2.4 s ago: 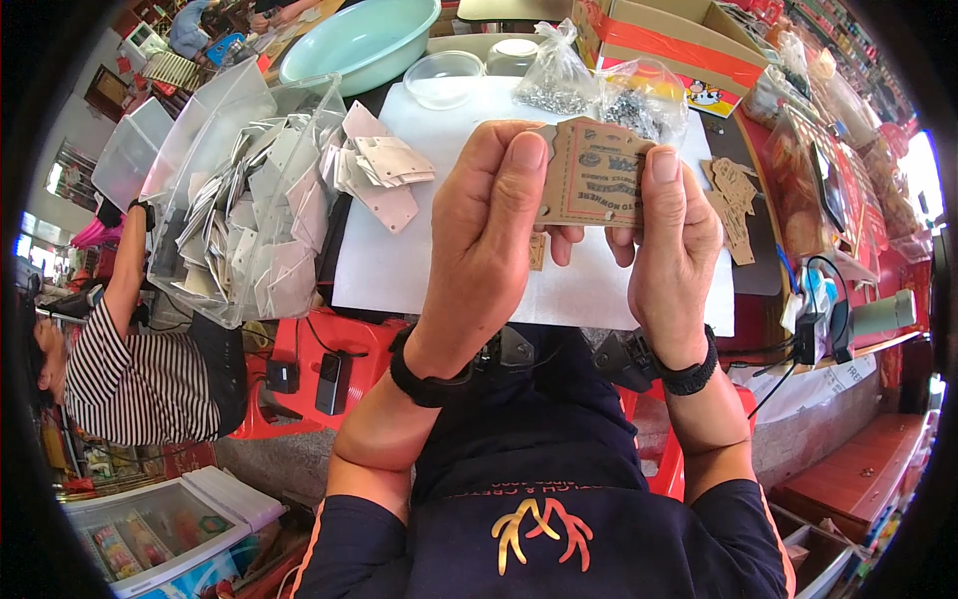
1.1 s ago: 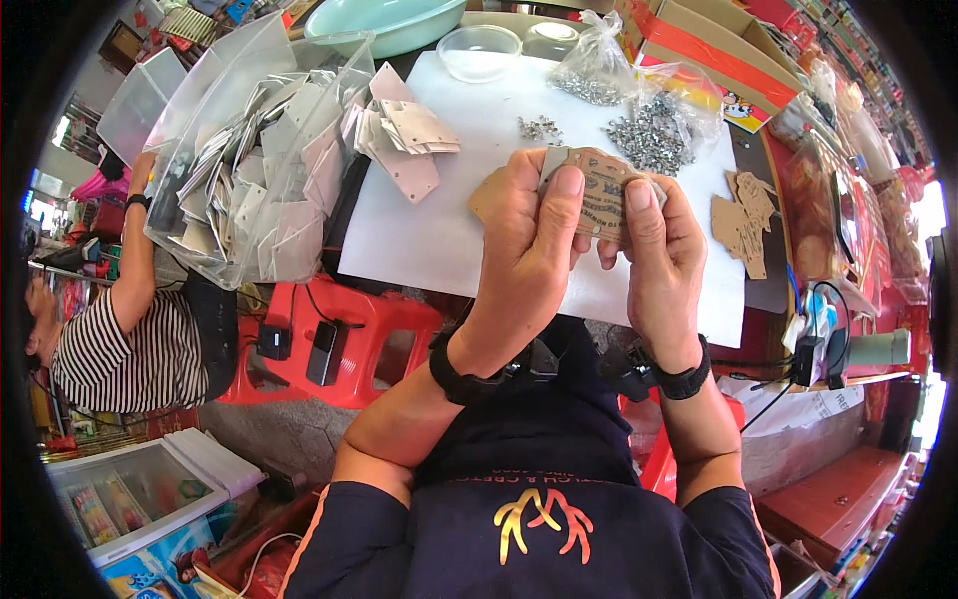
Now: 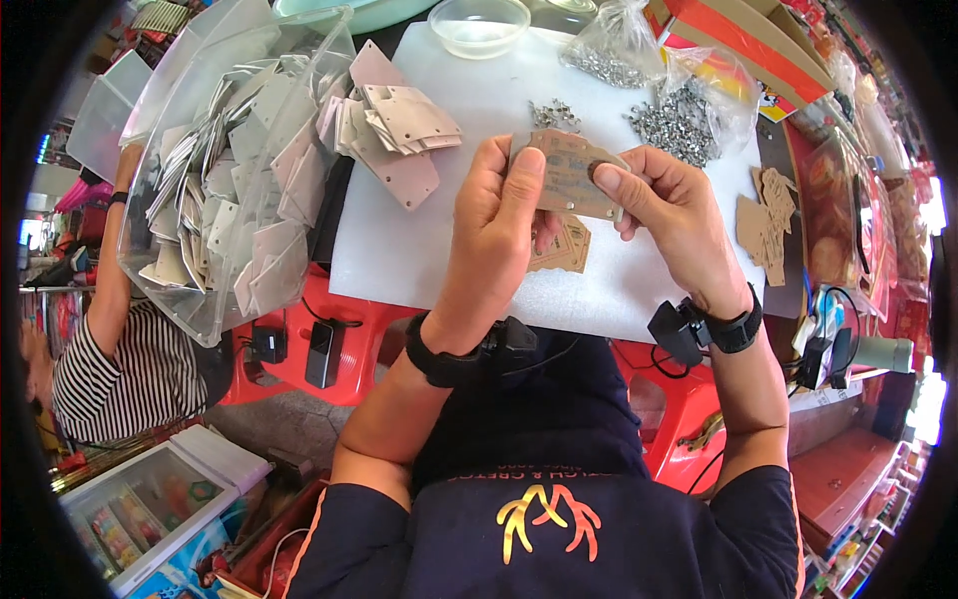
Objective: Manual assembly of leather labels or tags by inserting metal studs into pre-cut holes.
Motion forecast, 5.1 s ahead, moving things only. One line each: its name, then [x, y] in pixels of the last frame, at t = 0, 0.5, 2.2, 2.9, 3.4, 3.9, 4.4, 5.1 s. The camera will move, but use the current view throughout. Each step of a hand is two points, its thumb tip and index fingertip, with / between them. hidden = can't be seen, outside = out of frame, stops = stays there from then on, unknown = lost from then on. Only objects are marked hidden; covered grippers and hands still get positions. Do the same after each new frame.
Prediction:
brown printed leather label with grey backing: [570, 174] [587, 177] [594, 181] [573, 203] [538, 225] [541, 244] [542, 246] [581, 249]
left hand: [530, 152]/[547, 153] [538, 158]/[568, 160] [546, 181]/[556, 164] [545, 179]/[552, 169] [516, 192]/[519, 187] [519, 219]/[519, 211] [521, 221]/[523, 212] [566, 222]/[567, 216]
right hand: [603, 174]/[602, 193] [625, 170]/[616, 192] [636, 185]/[629, 206] [612, 202]/[608, 221] [577, 233]/[590, 252] [591, 145]/[598, 148] [621, 162]/[625, 164] [620, 172]/[631, 172]

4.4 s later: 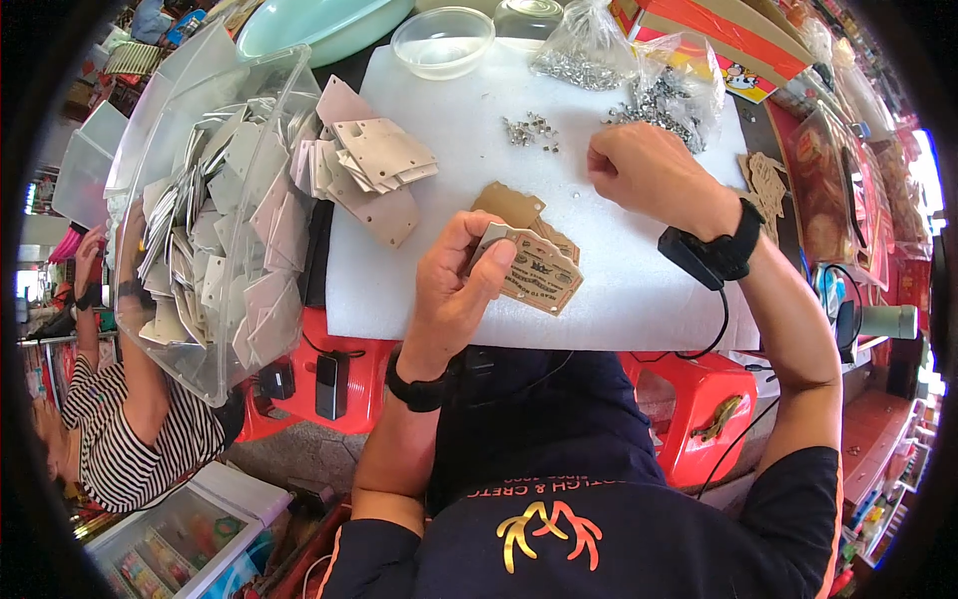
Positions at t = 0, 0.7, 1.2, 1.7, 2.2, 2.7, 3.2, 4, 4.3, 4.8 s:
brown printed leather label with grey backing: [530, 270] [569, 272] [590, 274] [615, 323] [626, 330] [612, 328] [601, 310] [598, 281] [599, 292] [594, 288]
small metal stud post: hidden hidden hidden [630, 264] [628, 302] [625, 294] [623, 277] hidden hidden hidden
left hand: [506, 247]/[507, 237] [551, 247]/[551, 239] [570, 254]/[566, 239] [609, 320]/[598, 292] [605, 329]/[598, 300] [597, 321]/[582, 280] [592, 298]/[572, 251] [588, 269]/[567, 262] [586, 264]/[565, 251] [584, 265]/[558, 247]
right hand: [604, 169]/[608, 170] [603, 179]/[615, 177] [609, 175]/[613, 174] [646, 256]/[635, 244] [650, 304]/[631, 295] [648, 295]/[624, 295] [640, 296]/[623, 277] [628, 244]/[611, 229] [633, 264]/[601, 246] [636, 257]/[603, 242]

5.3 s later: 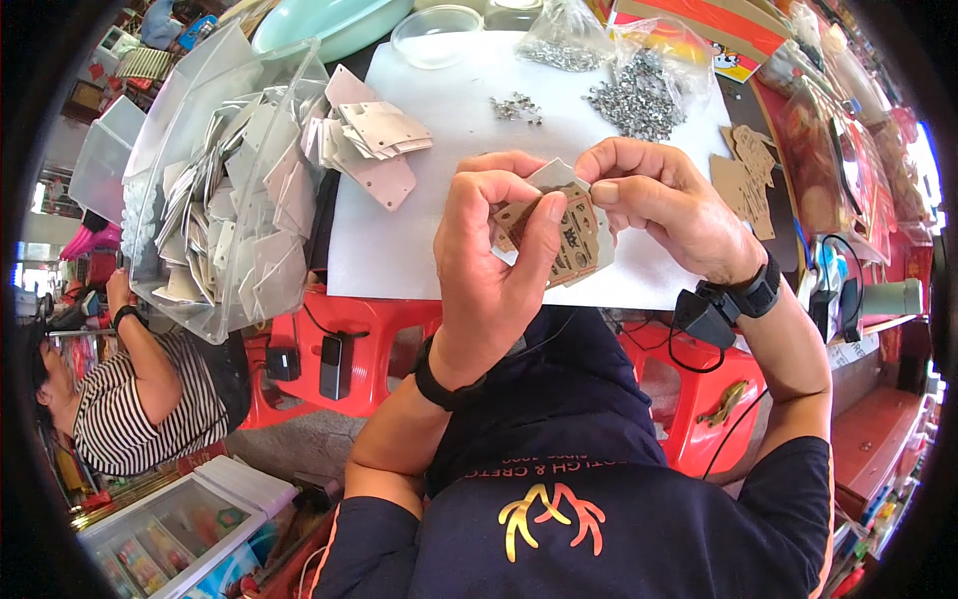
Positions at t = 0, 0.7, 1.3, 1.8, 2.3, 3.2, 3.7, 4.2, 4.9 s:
left hand: [556, 205]/[529, 193] [553, 203]/[526, 192] [566, 216]/[533, 199] [560, 205]/[532, 195] [560, 214]/[525, 196] [548, 193]/[528, 179] [556, 200]/[545, 189] [566, 229]/[552, 209] [562, 209]/[545, 194]
right hand: [603, 187]/[574, 185] [604, 191]/[573, 189] [613, 190]/[586, 197] [604, 192]/[582, 199] [593, 208]/[574, 205] [592, 194]/[573, 180] [603, 196]/[578, 185] [611, 206]/[587, 195] [597, 211]/[571, 194]

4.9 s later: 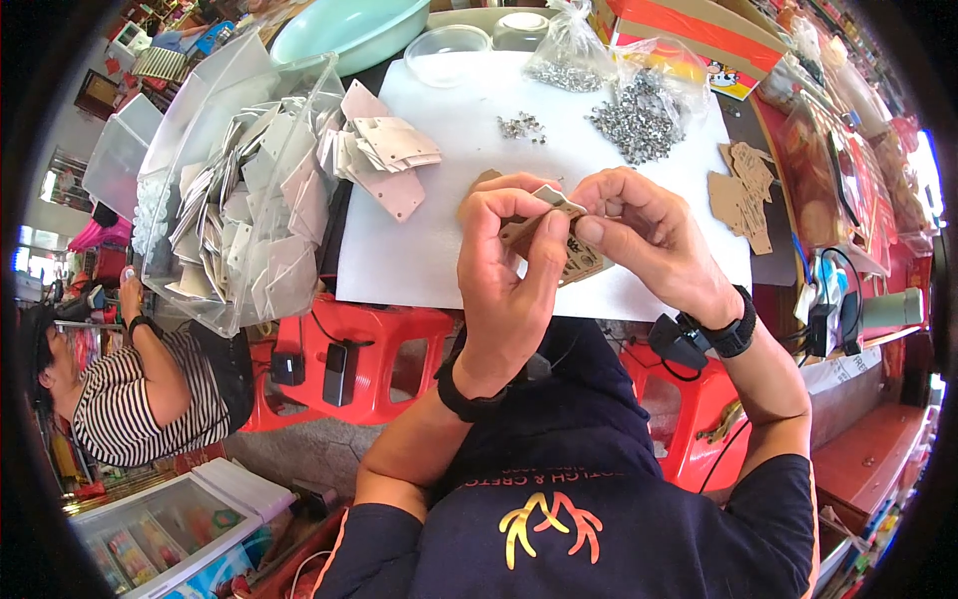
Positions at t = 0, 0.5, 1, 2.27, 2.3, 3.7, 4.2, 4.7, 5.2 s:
left hand: [560, 221]/[544, 207] [562, 218]/[543, 197] [564, 220]/[547, 203] [557, 215]/[536, 198] [557, 216]/[534, 197] [549, 214]/[542, 196] [551, 212]/[550, 198] [541, 206]/[551, 200] [537, 203]/[554, 199]
right hand: [592, 222]/[569, 207] [591, 208]/[568, 206] [589, 205]/[571, 199] [582, 211]/[564, 204] [582, 210]/[564, 205] [573, 207]/[571, 194] [573, 208]/[567, 199] [574, 212]/[570, 204] [592, 216]/[588, 198]

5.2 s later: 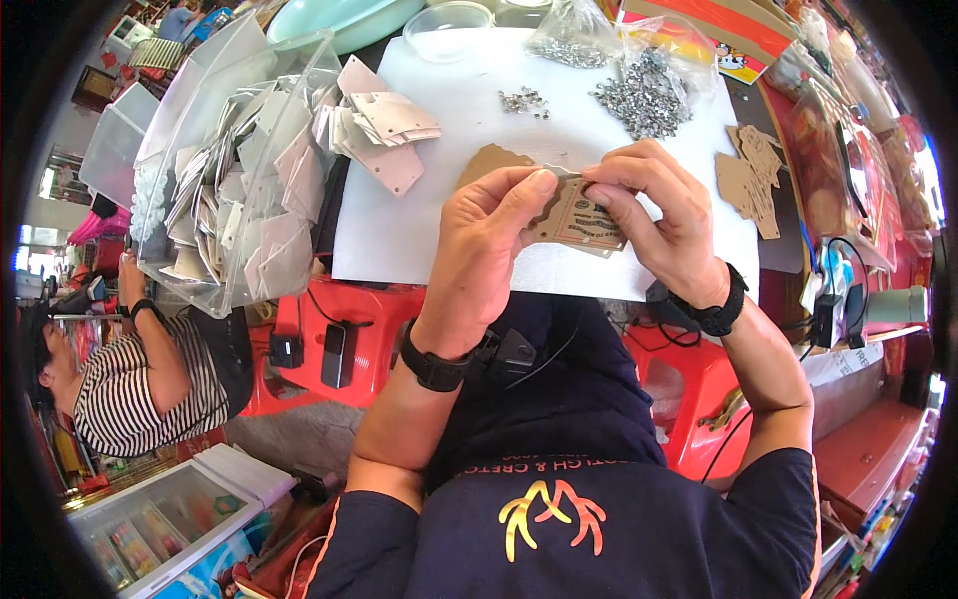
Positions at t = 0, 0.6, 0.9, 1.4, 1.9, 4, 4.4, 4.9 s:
brown printed leather label with grey backing: [572, 214] [557, 202] [554, 205] [564, 208] [565, 204] [569, 222] stops
left hand: [540, 175]/[558, 173] [538, 174]/[552, 168] [535, 173]/[549, 170] [538, 174]/[560, 174] [537, 175]/[558, 169] [537, 183]/[554, 183] [552, 194]/[555, 187] [554, 193]/[560, 182]
right hand: [598, 191]/[594, 171] [597, 201]/[594, 184] [589, 220]/[589, 201] [591, 211]/[593, 191] [590, 193]/[596, 174] [583, 199]/[586, 187] [579, 199]/[580, 184] [579, 195]/[582, 209]

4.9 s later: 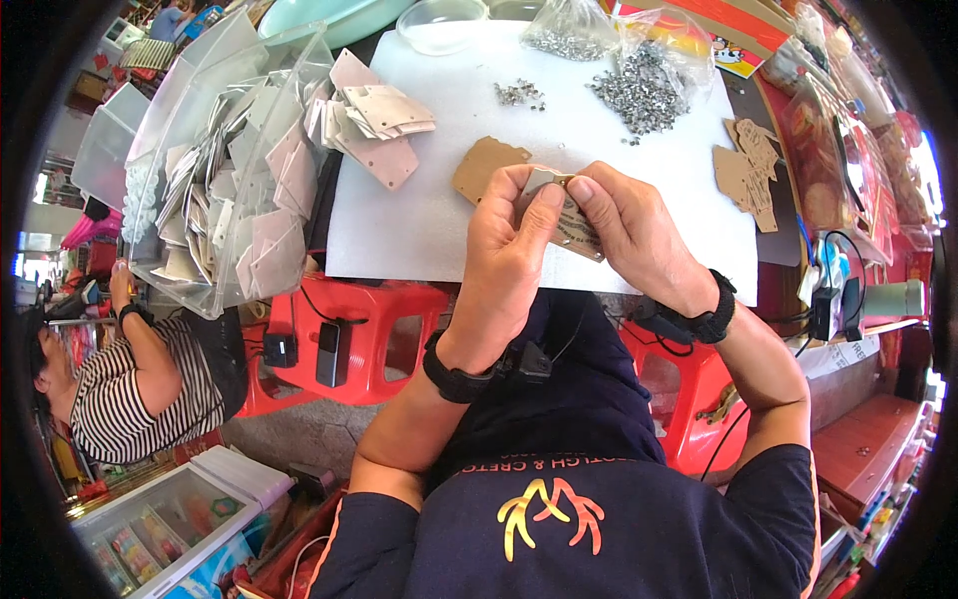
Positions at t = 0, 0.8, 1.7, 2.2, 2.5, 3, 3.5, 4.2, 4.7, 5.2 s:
brown printed leather label with grey backing: [566, 214] [545, 235] [530, 241] [539, 224] [553, 220] [556, 221] [559, 224] [570, 237] [550, 218] [528, 202]
round silver stud cap: hidden hidden hidden [604, 144] [557, 186] [558, 188] hidden hidden [553, 181] [531, 161]
left hand: [552, 185]/[558, 174] [528, 221]/[529, 196] [514, 221]/[521, 201] [524, 196]/[534, 184] [540, 192]/[548, 182] [548, 192]/[549, 184] [551, 197]/[552, 191] [569, 212]/[560, 200] [537, 185]/[534, 177] [531, 195]/[539, 172]
right hand: [578, 187]/[580, 201] [562, 219]/[564, 233] [631, 137]/[633, 134] [616, 146]/[622, 140] [573, 195]/[578, 183] [577, 200]/[583, 188] [573, 202]/[573, 187] [583, 211]/[584, 206] [590, 193]/[574, 200] [579, 219]/[579, 241]

